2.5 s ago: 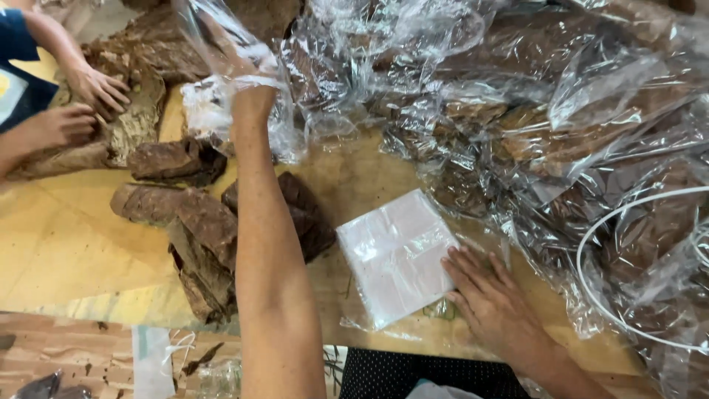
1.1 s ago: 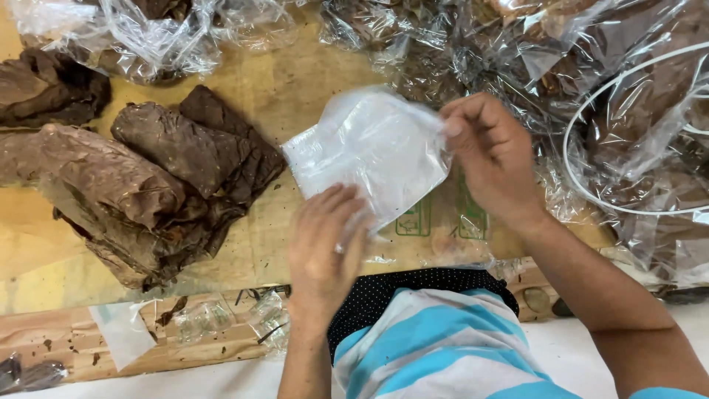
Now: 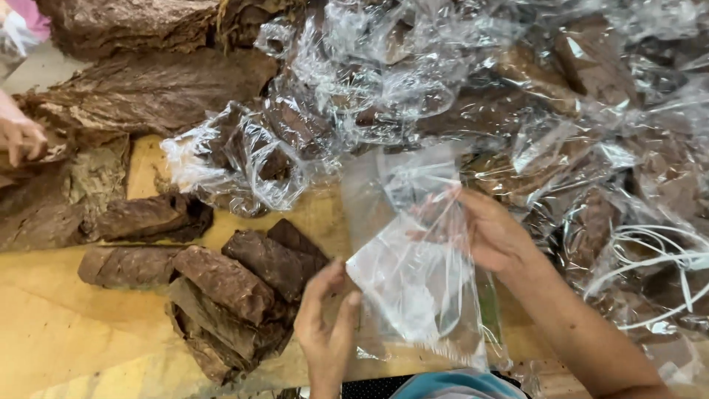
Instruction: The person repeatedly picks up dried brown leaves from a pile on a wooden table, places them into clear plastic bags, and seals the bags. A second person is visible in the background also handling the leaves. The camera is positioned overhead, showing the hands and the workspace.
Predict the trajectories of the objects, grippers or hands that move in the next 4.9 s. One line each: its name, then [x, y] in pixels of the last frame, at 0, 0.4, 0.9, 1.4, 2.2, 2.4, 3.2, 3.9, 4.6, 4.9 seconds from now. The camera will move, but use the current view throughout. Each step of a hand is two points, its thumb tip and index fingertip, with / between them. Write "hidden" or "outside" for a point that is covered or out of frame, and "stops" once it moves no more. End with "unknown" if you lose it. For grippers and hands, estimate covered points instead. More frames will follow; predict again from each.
clear plastic bag: [412, 255] [396, 264] [390, 270] [269, 215] [388, 247] [388, 245] [394, 266] [398, 261] [370, 242] [363, 249]
left hand: [358, 296]/[343, 268] [350, 231]/[342, 222] [358, 231]/[338, 240] [243, 239]/[241, 235] [382, 235]/[374, 225] [390, 238]/[376, 236] [360, 215]/[353, 204] [368, 204]/[351, 190] [392, 260]/[388, 256] [393, 262]/[391, 258]
right hand: [447, 188]/[420, 186] [430, 219]/[415, 224] [415, 219]/[418, 208] [429, 230]/[419, 226] [396, 225]/[386, 223] [391, 228]/[393, 229] [403, 218]/[403, 218] [407, 222]/[408, 217] [401, 272]/[403, 260] [401, 276]/[407, 269]

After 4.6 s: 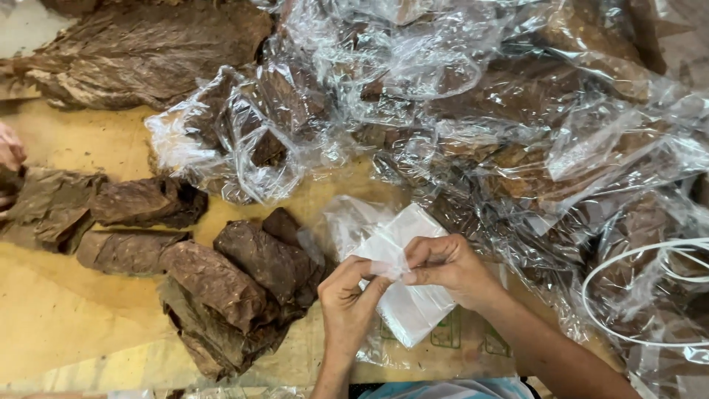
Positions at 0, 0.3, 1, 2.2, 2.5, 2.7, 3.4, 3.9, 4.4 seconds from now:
clear plastic bag: [371, 249] [363, 255] [381, 270] [398, 248] [409, 252] [424, 260] [440, 243] [431, 255] [417, 241]
left hand: [394, 273]/[390, 269] [394, 277]/[393, 272] [357, 261]/[361, 263] [431, 280]/[435, 271] [449, 294]/[453, 284] [466, 294]/[472, 296] [503, 352]/[502, 343] [427, 310]/[422, 282] [425, 281]/[423, 274]
right hand: [405, 282]/[407, 270] [404, 286]/[412, 277] [415, 283]/[418, 257] [424, 254]/[419, 208] [437, 242]/[430, 219] [429, 234]/[424, 203] [451, 189]/[407, 173] [421, 237]/[417, 191] [395, 247]/[388, 225]

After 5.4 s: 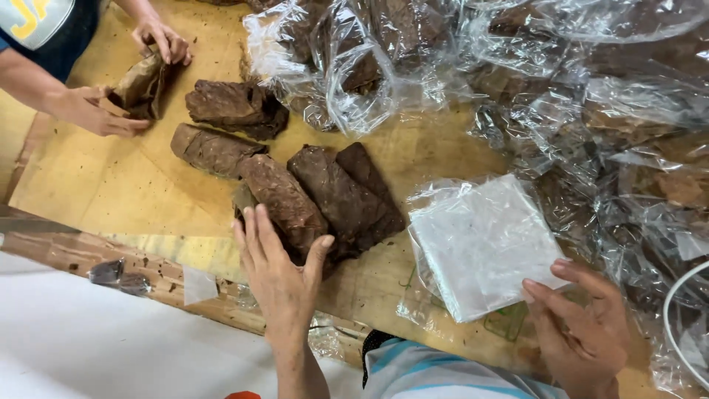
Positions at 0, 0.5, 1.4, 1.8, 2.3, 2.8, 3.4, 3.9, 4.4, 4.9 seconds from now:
clear plastic bag: [487, 244] [487, 244] [487, 244] [487, 244] [472, 235] [477, 216] [475, 206] [492, 187] [493, 204] [465, 218]
reddish-brown rolled leaf bundle: [282, 202] [284, 198] [270, 192] [264, 176] [315, 206] [458, 246] [409, 272] [455, 268] [469, 281] [466, 263]
left hand: [329, 240]/[261, 208] [320, 233]/[268, 212] [292, 231]/[244, 199] [281, 212]/[251, 200] [302, 238]/[291, 212] [452, 284]/[441, 246] [412, 316]/[397, 280] [445, 296]/[437, 261] [464, 308]/[451, 255] [453, 296]/[457, 288]
right hand: [529, 290]/[538, 284] [526, 291]/[529, 277] [587, 316]/[585, 284] [564, 310]/[567, 288] [516, 253]/[509, 230] [477, 237]/[482, 230] [505, 209]/[505, 188] [482, 256]/[471, 236] [471, 280]/[492, 235] [433, 321]/[435, 322]

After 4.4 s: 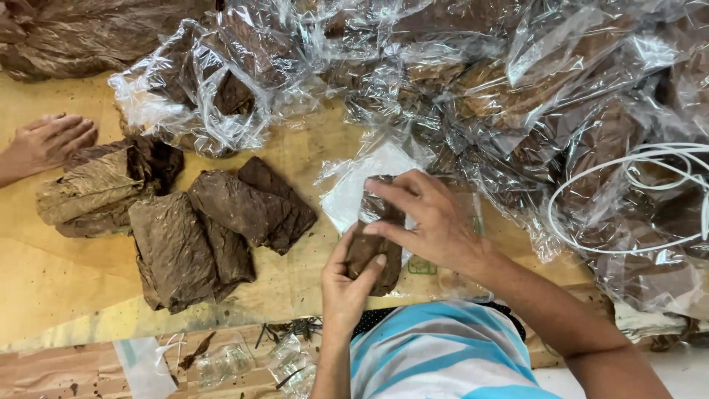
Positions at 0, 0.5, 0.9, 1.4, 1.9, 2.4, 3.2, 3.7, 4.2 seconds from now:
clear plastic bag: [382, 172] [368, 192] [364, 200] [387, 197] [393, 183] [332, 181] [223, 50] hidden hidden
reddish-brown rolled leaf bundle: [377, 235] [370, 221] [366, 228] [386, 217] [395, 175] [334, 157] [240, 46] hidden hidden
left hand: [382, 260]/[360, 223] [372, 255]/[373, 247] [359, 262]/[350, 241] [380, 239]/[375, 224] [390, 206]/[361, 172] [340, 193]/[312, 159] [236, 64]/[242, 63] [366, 195]/[347, 155] [349, 225]/[333, 199]
right hand: [374, 231]/[374, 187] [355, 277]/[357, 277] [390, 259]/[388, 232] [400, 254]/[401, 248] [394, 301]/[399, 299] [399, 298]/[386, 286] [421, 236]/[421, 209] [416, 240]/[421, 205] [413, 238]/[419, 201]

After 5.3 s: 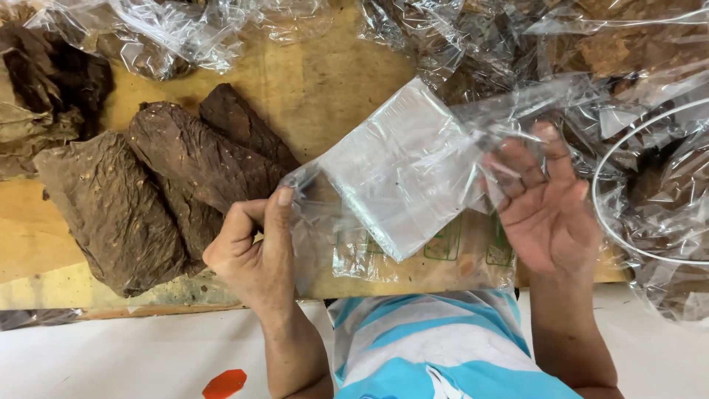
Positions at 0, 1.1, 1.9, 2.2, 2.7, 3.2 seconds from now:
clear plastic bag: [427, 172] [405, 209] [454, 172] [295, 159] [362, 192] [373, 198]
left hand: [281, 192]/[284, 219] [474, 223]/[475, 170] [382, 164]/[360, 168] [256, 139]/[249, 128] [456, 229]/[448, 167] [429, 184]/[410, 188]
right hand: [551, 189]/[543, 130] [467, 235]/[476, 199] [623, 248]/[536, 140] [439, 215]/[441, 191] [457, 217]/[455, 211] [473, 215]/[463, 184]

